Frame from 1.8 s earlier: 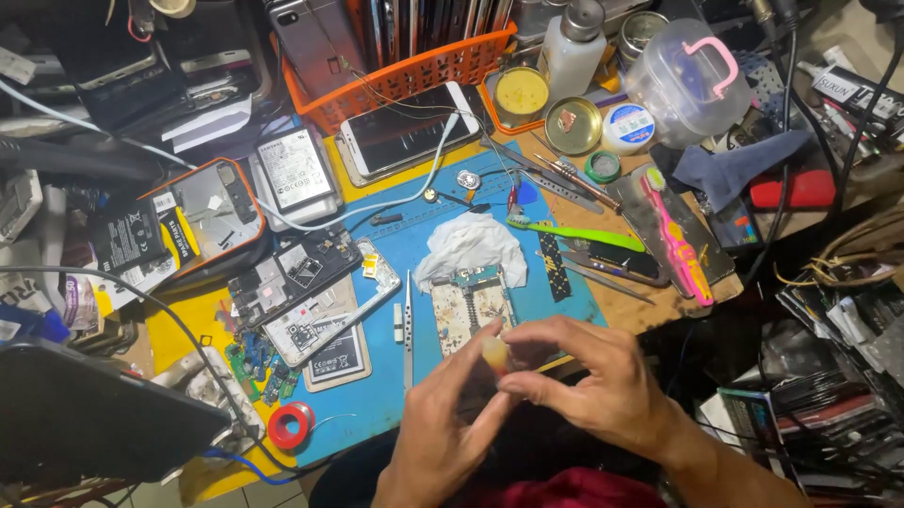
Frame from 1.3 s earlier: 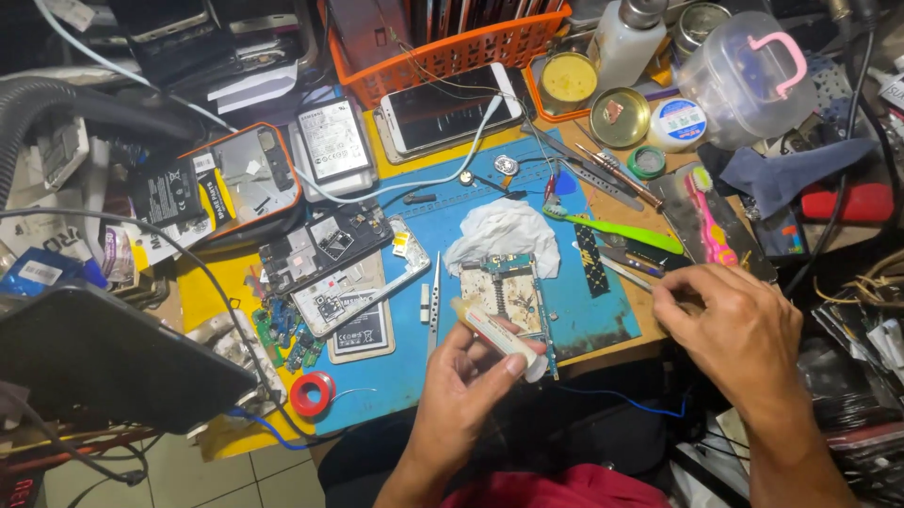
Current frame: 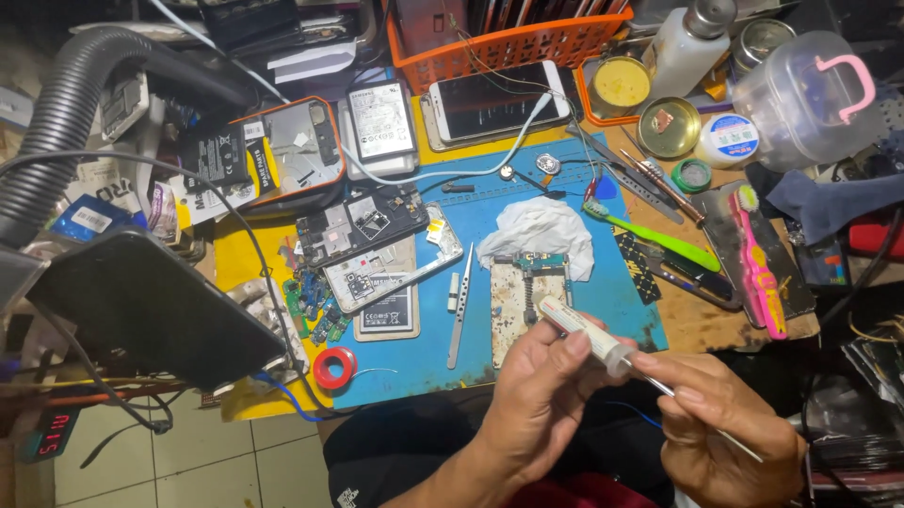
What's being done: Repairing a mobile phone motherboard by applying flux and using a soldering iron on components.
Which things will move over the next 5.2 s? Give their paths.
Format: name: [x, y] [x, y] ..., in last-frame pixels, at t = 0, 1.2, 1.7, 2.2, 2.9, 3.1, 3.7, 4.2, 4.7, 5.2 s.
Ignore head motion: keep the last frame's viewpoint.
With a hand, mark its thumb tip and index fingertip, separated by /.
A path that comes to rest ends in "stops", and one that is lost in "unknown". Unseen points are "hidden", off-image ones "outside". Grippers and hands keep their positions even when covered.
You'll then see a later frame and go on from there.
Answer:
flux syringe: [585, 334] [605, 339] [614, 343] [613, 348] [611, 335] [609, 336] [600, 325] [625, 315] [633, 314] [637, 313]
thin metal pick tool: [699, 416] [697, 393] [723, 382] [733, 382] [723, 369] [718, 370] [720, 360] [695, 308] [682, 293] [691, 288]
left hand: [586, 337]/[600, 330] [619, 352]/[621, 334] [638, 361]/[628, 340] [640, 369]/[631, 342] [637, 356]/[627, 332] [636, 358]/[627, 333] [622, 342]/[615, 320] [632, 340]/[623, 318] [637, 341]/[627, 314] [638, 341]/[627, 309]
right hand: [672, 408]/[680, 392] [711, 407]/[730, 398] [725, 386]/[724, 381] [717, 339]/[710, 373] [731, 378]/[746, 370] [729, 367]/[724, 376] [737, 378]/[757, 368] [695, 322]/[698, 291] [705, 310]/[695, 286] [720, 291]/[717, 270]

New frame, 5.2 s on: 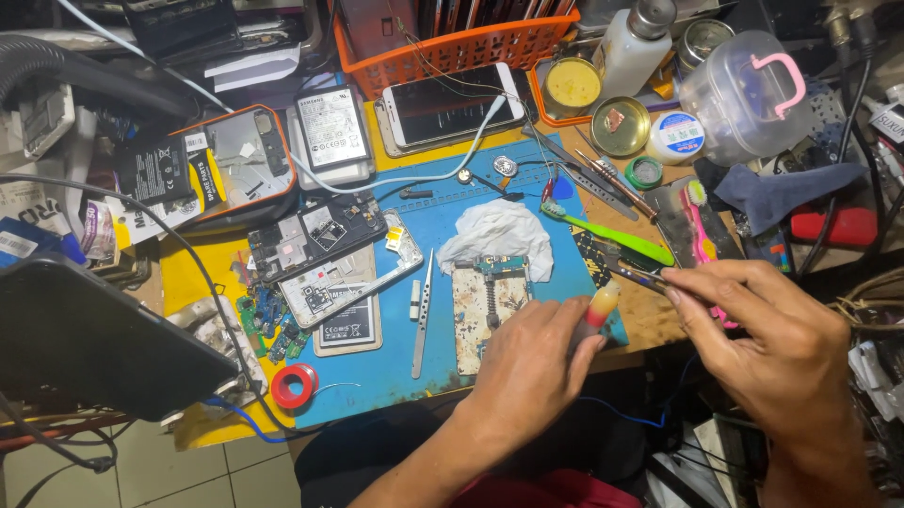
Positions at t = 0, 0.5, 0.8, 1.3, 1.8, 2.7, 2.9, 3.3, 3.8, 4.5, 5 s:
flux syringe: [597, 312] [636, 268] [611, 272] stops
thin metal pick tool: [650, 284] [670, 267] [611, 277] [515, 270] [514, 266] [635, 226] stops
left hand: [600, 339]/[589, 308] [632, 289]/[617, 286] [579, 369]/[545, 304] [502, 401]/[481, 321] [488, 391]/[478, 321] [478, 384]/[480, 331] [469, 386]/[476, 334] [459, 379]/[479, 298] [453, 368]/[488, 292] [443, 363]/[491, 296] [436, 353]/[486, 298]
right hand: [673, 287]/[669, 267] [682, 277]/[683, 264] [624, 285]/[621, 268] [529, 279]/[521, 266] [530, 273]/[525, 264] [832, 285]/[846, 274] outside outside outside outside outside

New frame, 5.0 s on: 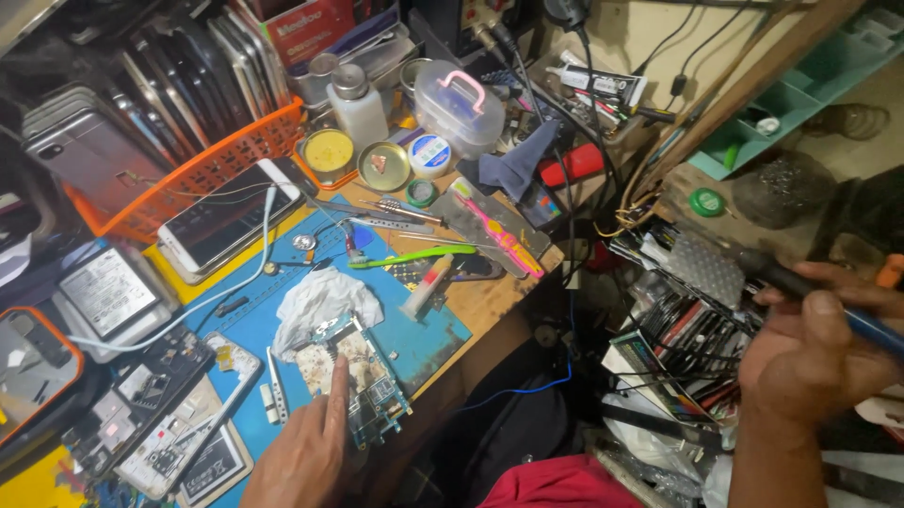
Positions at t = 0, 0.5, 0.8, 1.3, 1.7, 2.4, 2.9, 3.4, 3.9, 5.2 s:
phone motherboard clamped in a stained holder: [356, 380] [356, 380] [356, 380] [356, 380] [353, 382] [345, 379] [350, 378] [339, 381] stops
blue-handled soldering iron: [808, 292] [730, 356] [464, 339] [424, 345] [423, 363] [448, 340] [447, 335] [462, 333] [399, 368] [398, 372]
left hand: [329, 440]/[348, 365] [363, 465]/[319, 381] [339, 458]/[325, 404] [327, 407]/[328, 382] [341, 393]/[338, 393] [314, 417]/[307, 373] [352, 449]/[305, 406] [354, 441]/[311, 407] stops
right hand: [818, 294]/[838, 299] [697, 337]/[683, 312] [440, 370]/[418, 369] [400, 385]/[381, 379] [398, 431]/[379, 403] [408, 404]/[404, 384] [416, 398]/[411, 380] [442, 351]/[450, 340] [377, 378]/[380, 365] [371, 375]/[384, 367]

